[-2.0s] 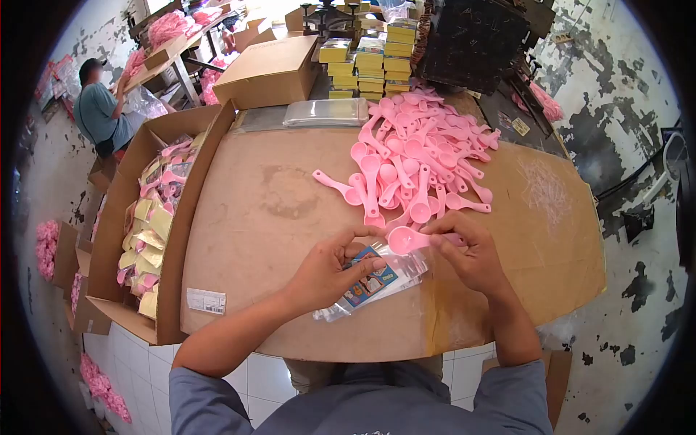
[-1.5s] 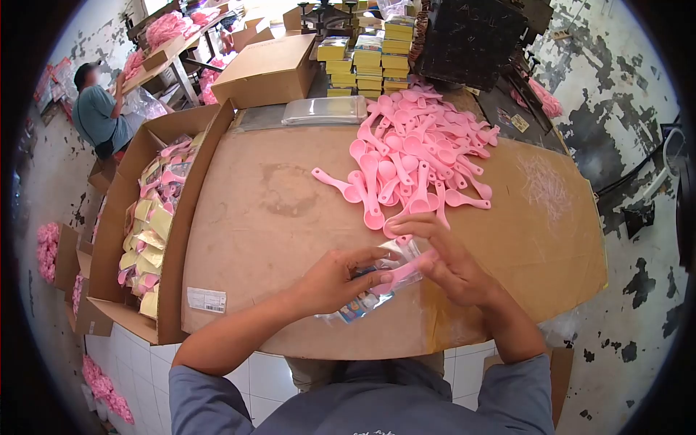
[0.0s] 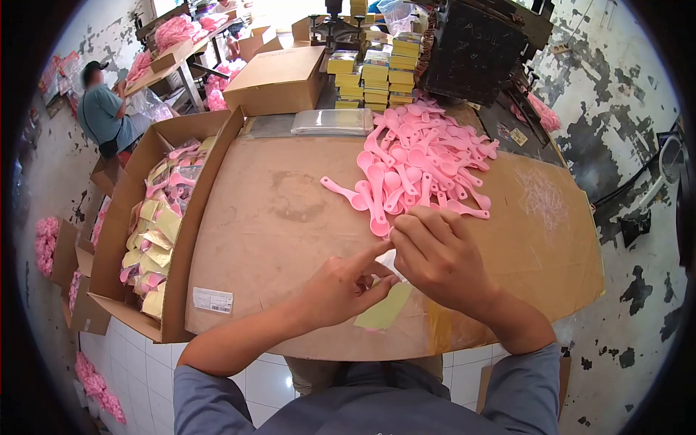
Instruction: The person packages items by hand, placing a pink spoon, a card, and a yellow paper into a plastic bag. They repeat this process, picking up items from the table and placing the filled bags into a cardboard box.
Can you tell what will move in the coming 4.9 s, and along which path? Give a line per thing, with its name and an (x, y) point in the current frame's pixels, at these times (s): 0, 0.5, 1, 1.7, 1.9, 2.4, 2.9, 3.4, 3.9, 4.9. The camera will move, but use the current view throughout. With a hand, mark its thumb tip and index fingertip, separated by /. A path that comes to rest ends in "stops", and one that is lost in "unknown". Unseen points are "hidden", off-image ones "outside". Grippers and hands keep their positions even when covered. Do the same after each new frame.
pink plastic spoon: hidden (385, 290) (394, 280) (394, 277) (396, 280) (397, 288) (397, 280) (325, 198) hidden hidden
clear plastic bag: (384, 294) (388, 284) (394, 272) (395, 270) (397, 275) (396, 276) (395, 266) (300, 184) hidden hidden
blue picture card with yellow back: (384, 308) (387, 291) (394, 276) (395, 273) (397, 276) (395, 275) (394, 265) (289, 177) hidden hidden
left hand: (388, 282)/(393, 240) (386, 264)/(392, 242) (383, 252)/(393, 250) (380, 253)/(390, 243) (379, 256)/(390, 244) (375, 250)/(389, 246) (373, 250)/(383, 239) (270, 196)/(282, 175) (386, 265)/(385, 248) (377, 263)/(376, 250)
right hand: (404, 252)/(405, 235) (575, 203)/(574, 193) (464, 237)/(458, 213) (417, 250)/(411, 241) (419, 250)/(412, 243) (419, 252)/(412, 247) (411, 267)/(404, 242) (439, 234)/(437, 218) (458, 233)/(459, 224) (402, 55)/(389, 36)

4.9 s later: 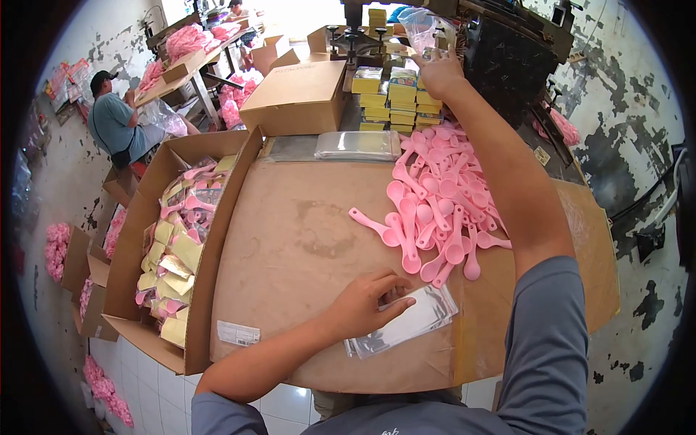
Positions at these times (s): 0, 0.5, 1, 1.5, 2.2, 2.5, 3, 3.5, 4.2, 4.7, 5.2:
banded bundle of picture cards: (433, 57) (419, 51) (415, 297) (420, 296) (436, 332) (430, 315) (429, 309) (426, 307) (416, 306) (409, 297) (311, 163)
loose stack of blue picture cards: hidden hidden hidden hidden hidden hidden hidden (490, 315) (482, 309) (511, 310) (518, 300)
left hand: (410, 303)/(409, 290) (408, 303)/(409, 284) (400, 307)/(410, 268) (405, 304)/(405, 264) (417, 322)/(428, 302) (412, 337)/(424, 284) (405, 330)/(418, 282) (403, 326)/(415, 278) (399, 322)/(413, 273) (388, 310)/(403, 264) (311, 181)/(300, 149)
right hand: (430, 74)/(416, 53) (427, 74)/(418, 56) (439, 329)/(422, 327) (423, 330)/(442, 288) (441, 347)/(437, 287) (432, 337)/(441, 282) (442, 331)/(454, 266) (462, 324)/(465, 273) (471, 288)/(460, 277) (507, 281)/(495, 278) (514, 284)/(510, 277)

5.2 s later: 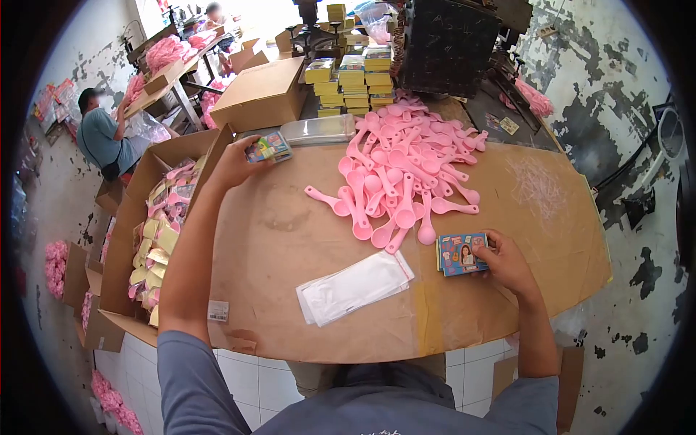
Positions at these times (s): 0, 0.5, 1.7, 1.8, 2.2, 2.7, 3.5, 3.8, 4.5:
clear plastic bag: (355, 286) (355, 286) (339, 270) (337, 268) (345, 275) (333, 275) (344, 276) (338, 281) (330, 294)
blue picture card with yellow back: hidden (463, 255) (399, 276) (405, 264) (395, 286) (398, 257) (367, 270) (353, 279) (354, 286)
pink plastic spoon: (454, 207) (454, 207) (454, 207) (454, 207) (454, 207) (454, 207) (454, 207) (454, 207) (395, 264)
left hand: (270, 166)/(261, 138) (298, 199)/(289, 174) (352, 256)/(356, 254) (351, 250)/(356, 251) (356, 263)/(360, 254) (351, 259)/(354, 243) (362, 268)/(366, 239) (356, 258)/(361, 243) (361, 269)/(368, 253)
right hand: (474, 246)/(472, 241) (474, 250)/(480, 231) (409, 276)/(403, 265) (414, 264)/(409, 254) (407, 285)/(396, 273) (406, 259)/(400, 244) (392, 266)/(387, 250) (455, 210)/(452, 200) (408, 264)/(396, 253)

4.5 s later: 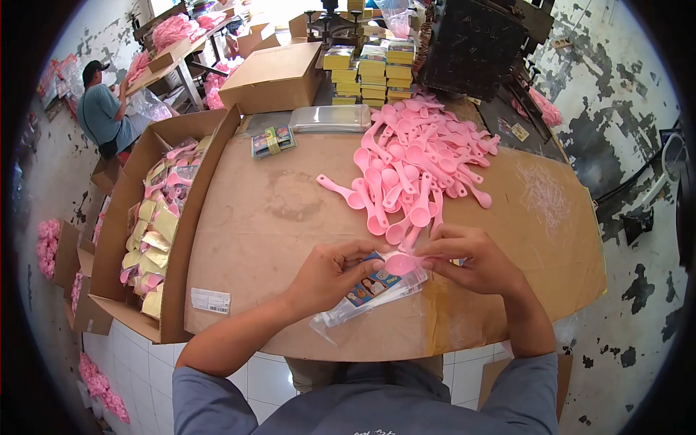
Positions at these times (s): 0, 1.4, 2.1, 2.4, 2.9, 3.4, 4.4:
clear plastic bag: (359, 294) (384, 288) (368, 293) (374, 284) (378, 276) (386, 274) (394, 274)
blue picture card with yellow back: (370, 283) (392, 291) (368, 298) (377, 287) (378, 279) (386, 276) (394, 272)
pink plastic spoon: (413, 262) (389, 281) (376, 290) (371, 293) (373, 292) (383, 285) (392, 286)
left hand: (380, 266)/(386, 250) (377, 274)/(392, 251) (371, 274)/(375, 244) (369, 261)/(374, 234) (367, 239)/(374, 223) (371, 245)/(382, 237) (369, 252)/(381, 244)
right hand: (429, 264)/(418, 251) (409, 259)/(404, 247) (390, 258)/(390, 237) (473, 205)/(470, 198) (559, 211)/(564, 185) (403, 259)/(396, 244) (415, 252)/(407, 237)

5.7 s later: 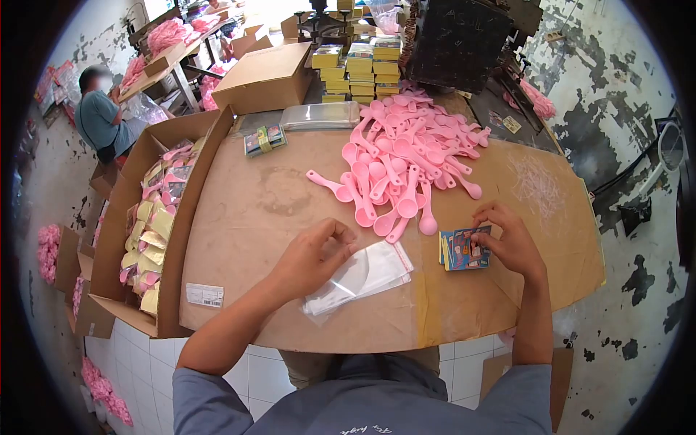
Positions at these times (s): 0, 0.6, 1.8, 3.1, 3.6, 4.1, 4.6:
clear plastic bag: (339, 285) (346, 268) (352, 276) (344, 274) (344, 277) (348, 278) (374, 276)
blue picture card with yellow back: (471, 247) (405, 241) (362, 269) (354, 265) (353, 269) (359, 283) (372, 288)
pink plastic spoon: hidden hidden hidden (396, 230) (397, 230) (353, 278) (378, 276)
left hand: (353, 252)/(349, 238) (372, 245)/(364, 207) (368, 264)/(371, 233) (359, 250)/(366, 236) (363, 254)/(369, 242) (364, 253)/(376, 240) (358, 270)/(367, 224)
right hand: (475, 238)/(478, 225) (413, 231)/(406, 220) (392, 255)/(391, 242) (429, 213)/(426, 206) (428, 208)/(432, 199) (391, 240)/(384, 226) (390, 253)/(384, 244)

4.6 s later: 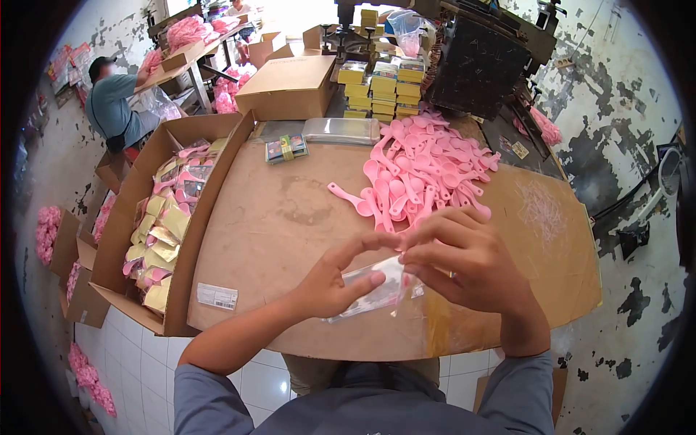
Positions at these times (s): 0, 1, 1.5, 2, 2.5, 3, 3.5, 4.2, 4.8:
clear plastic bag: (402, 285) (382, 299) (390, 297) (383, 296) (383, 288) (386, 283) (392, 276) (396, 279) (395, 263)
blue picture card with yellow back: (400, 296) (382, 307) (388, 307) (382, 307) (383, 292) (386, 285) (392, 276) (395, 279) (395, 261)
pink plastic spoon: (406, 285) (370, 317) (379, 317) (370, 317) (382, 303) (387, 296) (393, 286) (398, 290) (400, 279)
left hand: (385, 280)/(395, 237) (390, 281)/(397, 244) (393, 286)/(399, 245) (392, 287)/(401, 243) (381, 267)/(387, 235) (383, 255)/(388, 241) (380, 260)/(388, 251) (374, 262)/(386, 254) (376, 246)/(382, 228)
right hand: (421, 264)/(417, 256) (431, 214)/(435, 204) (425, 264)/(430, 251) (413, 248)/(418, 240) (563, 218)/(565, 202) (414, 267)/(407, 244) (413, 258)/(409, 250) (419, 261)/(411, 254) (412, 272)/(403, 247)

